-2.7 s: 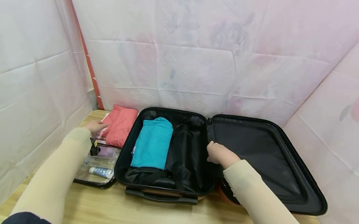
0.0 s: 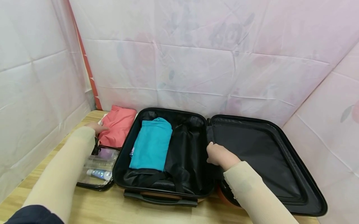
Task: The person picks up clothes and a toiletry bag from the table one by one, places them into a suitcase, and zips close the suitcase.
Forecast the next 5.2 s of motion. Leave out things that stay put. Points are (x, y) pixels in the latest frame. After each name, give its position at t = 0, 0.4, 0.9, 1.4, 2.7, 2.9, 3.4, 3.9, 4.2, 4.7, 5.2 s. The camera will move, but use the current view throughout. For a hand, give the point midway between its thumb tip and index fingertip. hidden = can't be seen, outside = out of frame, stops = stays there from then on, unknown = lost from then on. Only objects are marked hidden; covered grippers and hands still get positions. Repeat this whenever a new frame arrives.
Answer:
coral pink folded shirt: (117, 126) (117, 126) (117, 126) (117, 127) (117, 125) (117, 123) (118, 122) (117, 121) (116, 121) (116, 120) (113, 118)

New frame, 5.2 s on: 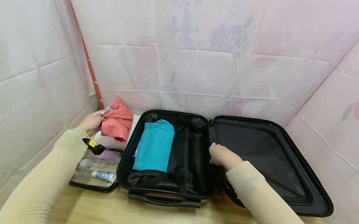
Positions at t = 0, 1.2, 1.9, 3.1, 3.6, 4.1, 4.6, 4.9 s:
left hand: (109, 114) (108, 110) (108, 110) (108, 107) (110, 106) stops

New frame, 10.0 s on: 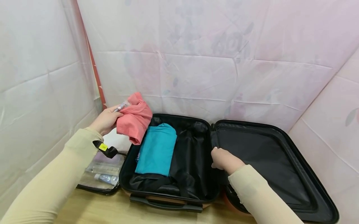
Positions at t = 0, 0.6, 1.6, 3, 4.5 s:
coral pink folded shirt: (134, 118) (134, 118) (135, 118) (136, 121) (141, 121)
left hand: (129, 109) (129, 110) (130, 109) (131, 111) (137, 111)

